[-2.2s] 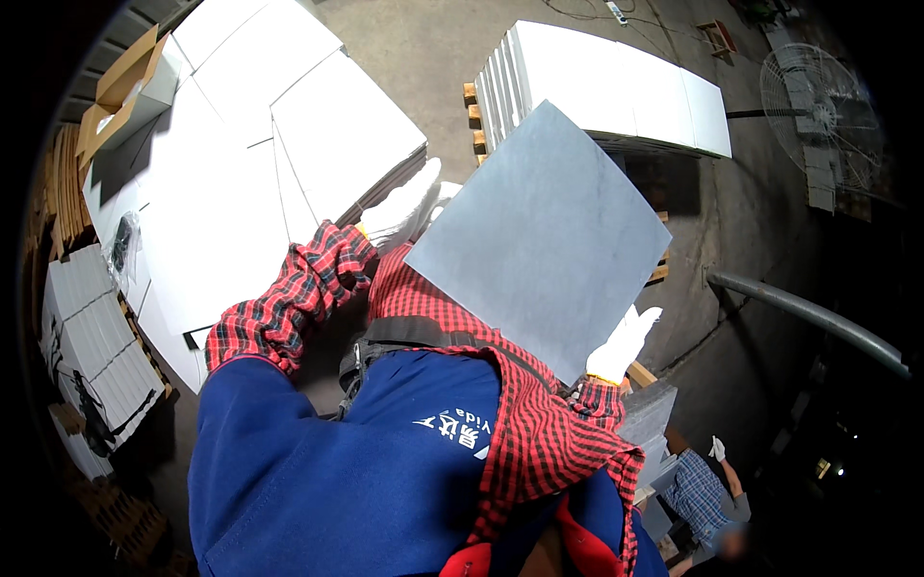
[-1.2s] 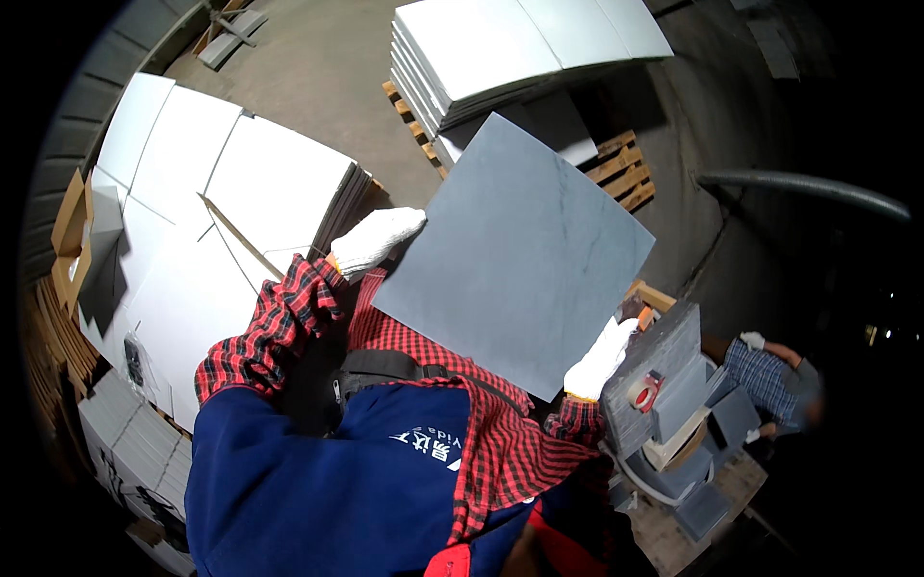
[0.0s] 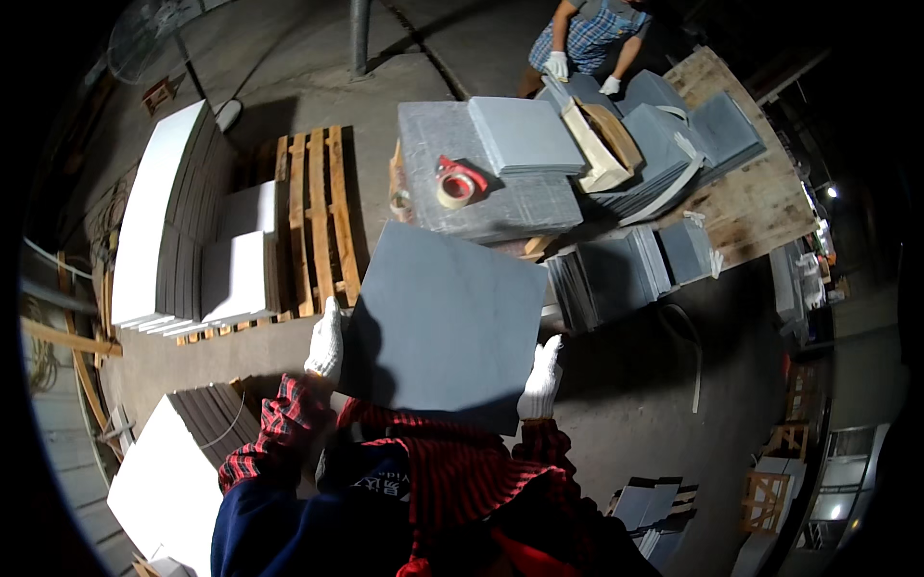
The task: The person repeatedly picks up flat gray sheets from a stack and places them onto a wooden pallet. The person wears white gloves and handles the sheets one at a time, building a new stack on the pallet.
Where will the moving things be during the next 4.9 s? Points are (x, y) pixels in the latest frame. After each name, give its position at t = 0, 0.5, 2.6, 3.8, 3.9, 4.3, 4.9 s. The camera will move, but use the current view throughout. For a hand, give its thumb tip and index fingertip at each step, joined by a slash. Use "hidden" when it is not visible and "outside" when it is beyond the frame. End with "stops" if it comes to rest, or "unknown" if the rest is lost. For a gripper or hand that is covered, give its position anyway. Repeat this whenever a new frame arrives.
large gray square tile: (445, 325) (497, 260) (549, 172) (553, 169) (550, 174) (554, 189) (623, 297)
left hand: (329, 297)/(342, 329) (414, 212)/(423, 237) (527, 176)/(523, 187) (530, 179)/(529, 195) (529, 176)/(529, 193) (530, 180)/(529, 195) (592, 268)/(579, 279)
right hand: (555, 343)/(536, 334) (601, 266)/(576, 276) (577, 147)/(589, 133) (585, 164)/(586, 156) (600, 169)/(605, 167) (611, 189)/(602, 206) (675, 328)/(657, 328)

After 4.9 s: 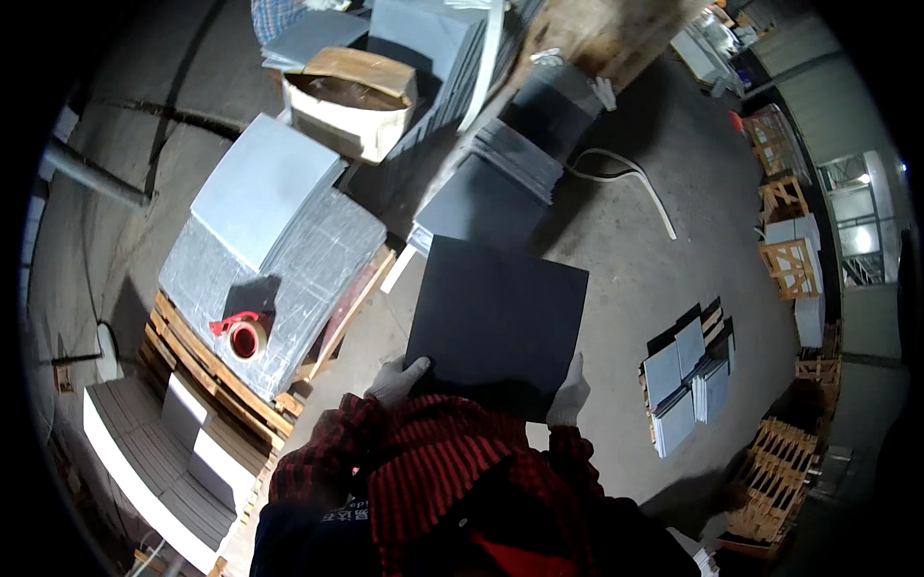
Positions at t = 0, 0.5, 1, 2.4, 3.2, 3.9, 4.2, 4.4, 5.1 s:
large gray square tile: (497, 326) (605, 334) (624, 260) (507, 44) (483, 28) (483, 28) (483, 28) (483, 28) hidden
left hand: (425, 359)/(426, 362) (569, 350)/(553, 348) (598, 282)/(591, 294) (547, 44)/(537, 48) (512, 83)/(519, 86) (580, 187)/(579, 199) (587, 198)/(586, 205) (590, 212)/(593, 219) (625, 235)/(626, 238)
right hand: (580, 354)/(558, 355) (676, 357)/(653, 361) (706, 274)/(687, 278) (570, 12)/(562, 23) (597, 76)/(591, 87) (627, 170)/(622, 178) (631, 186)/(633, 193) (618, 156)/(615, 152) (596, 130)/(593, 116)

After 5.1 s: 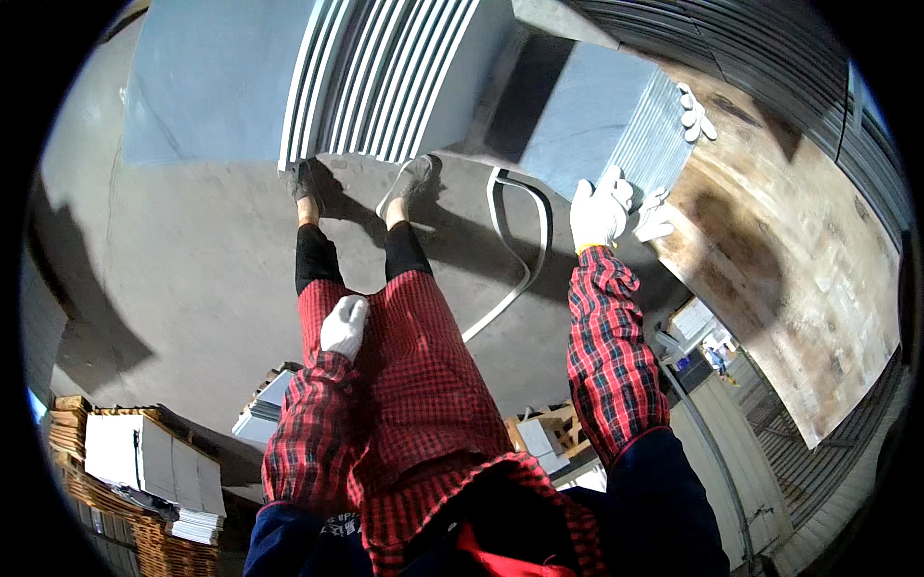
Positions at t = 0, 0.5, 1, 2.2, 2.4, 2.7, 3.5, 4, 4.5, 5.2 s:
gray square tile: (563, 113) (563, 113) (563, 113) (493, 83) (490, 89) (483, 90) (455, 86) (466, 65) (480, 41) (483, 47)
gray square tile: hidden hidden hidden (584, 122) (584, 122) (584, 122) (520, 121) (514, 91) (518, 72) (516, 67)
left hand: (359, 303)/(362, 303) (357, 305)/(357, 303) (441, 240)/(442, 238) (483, 116)/(471, 91) (480, 116)/(469, 90) (480, 113)/(468, 89) (484, 103)/(471, 87) (498, 114)/(480, 91) (503, 108)/(481, 93) (499, 108)/(486, 100)
right hand: (584, 181)/(615, 170) (579, 178)/(615, 165) (578, 177)/(614, 167) (644, 81)/(664, 63) (627, 70)/(641, 53) (619, 65)/(631, 51) (560, 21)/(561, 4) (677, 97)/(681, 82) (665, 105)/(670, 86) (663, 104)/(671, 87)

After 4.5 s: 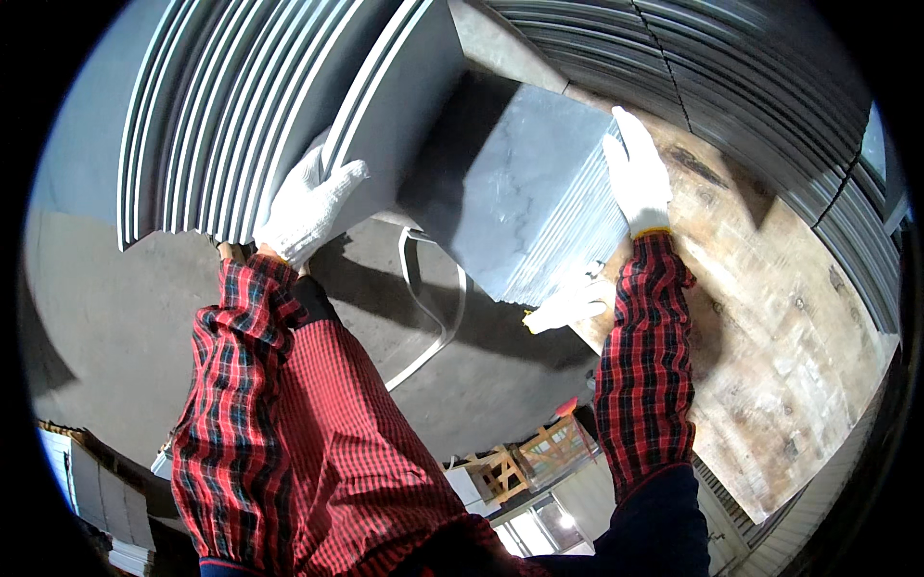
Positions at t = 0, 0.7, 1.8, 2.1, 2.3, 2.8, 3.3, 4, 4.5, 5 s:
gray square tile: (368, 69) (373, 77) (364, 68) (375, 67) (382, 70) (409, 78) (456, 106) (405, 111) (460, 130) (455, 129)
gray square tile: (401, 108) (401, 101) (378, 71) (388, 71) (395, 75) (419, 86) (467, 115) (420, 126) (474, 142) (492, 131)
gray square tile: (502, 180) (502, 180) (405, 116) (413, 109) (419, 112) (435, 99) (479, 119) (426, 113) (501, 125) (513, 134)
gray square tile: hidden hidden (560, 157) (560, 157) (523, 182) (516, 182) (488, 127) (445, 129) (500, 142) (516, 140)
left hand: (365, 167)/(350, 143) (361, 167)/(355, 153) (389, 169)/(349, 128) (377, 172)/(343, 131) (374, 172)/(337, 133) (400, 191)/(367, 140) (453, 226)/(407, 159) (421, 221)/(384, 155) (437, 213)/(421, 172) (450, 225)/(435, 184)
right hand: (610, 139)/(619, 112) (607, 138)/(620, 113) (499, 85)/(527, 56) (630, 139)/(647, 126) (615, 136)/(627, 120) (610, 129)/(627, 109) (626, 134)/(636, 117) (566, 108)/(598, 76) (496, 74)/(488, 57) (483, 69)/(502, 67)

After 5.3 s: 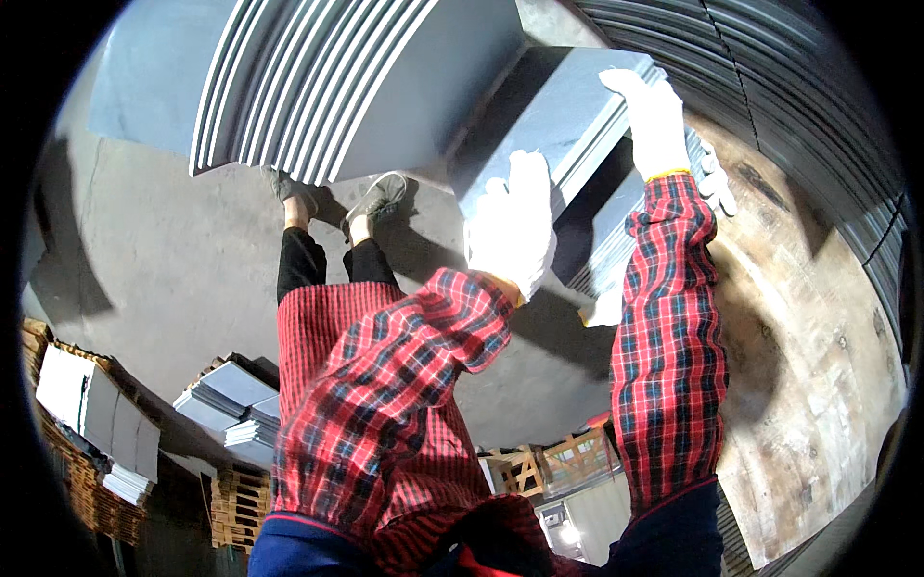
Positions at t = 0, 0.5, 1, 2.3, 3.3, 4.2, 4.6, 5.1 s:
gray square tile: (595, 137) (596, 139) (553, 135) hidden hidden hidden hidden hidden
gray square tile: (601, 144) (602, 147) (561, 142) hidden hidden hidden hidden hidden
gray square tile: (606, 150) (593, 145) (544, 119) (469, 114) stops
gray square tile: (617, 213) (617, 213) (617, 213) (617, 213) (617, 213) (548, 225) (559, 229) (597, 235)
left hand: (533, 213)/(528, 163) (537, 219)/(541, 156) (527, 199)/(517, 124) (476, 201)/(469, 139) (561, 282)/(555, 251) (578, 290)/(568, 257) (581, 286)/(579, 256) (567, 270)/(571, 244)
right hand: (616, 79)/(604, 73) (609, 83)/(614, 84) (640, 113)/(658, 86) (647, 194)/(682, 180) (632, 212)/(670, 194) (641, 242)/(667, 198) (645, 242)/(667, 204) (644, 211)/(666, 188)

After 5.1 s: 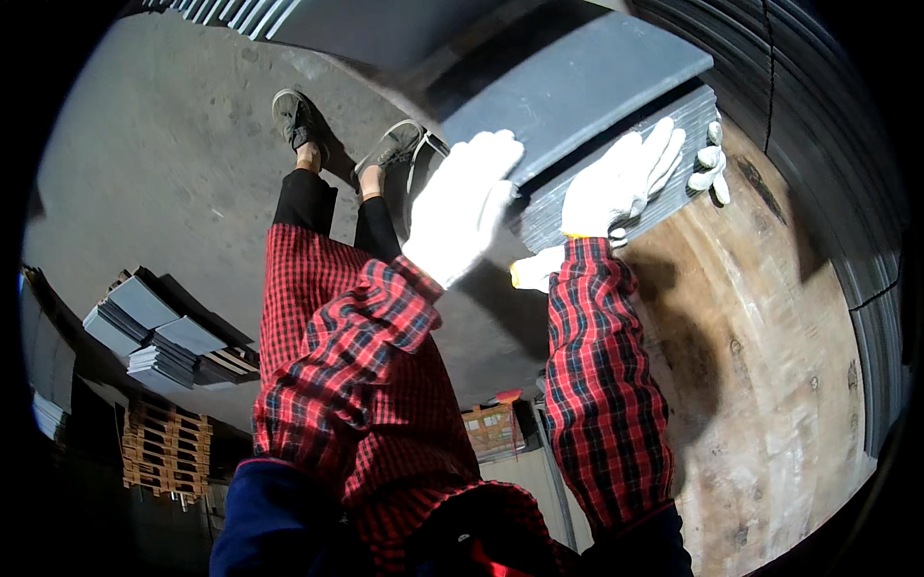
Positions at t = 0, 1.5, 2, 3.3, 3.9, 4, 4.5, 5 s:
gray square tile: (570, 89) (460, 5) (538, 3) (562, 87) (595, 101) (587, 102) (557, 94) (557, 94)
left hand: (499, 187)/(515, 148) (328, 45)/(325, 49) (481, 59)/(457, 20) (546, 228)/(549, 173) (616, 34)/(615, 18) (569, 32)/(563, 11) (505, 182)/(457, 154) (471, 195)/(455, 173)
right hand: (630, 138)/(663, 123) (627, 145)/(660, 129) (624, 135)/(660, 122) (624, 140)/(658, 126) (619, 134)/(659, 119) (617, 131)/(660, 116) (609, 127)/(659, 124) (626, 117)/(681, 107)

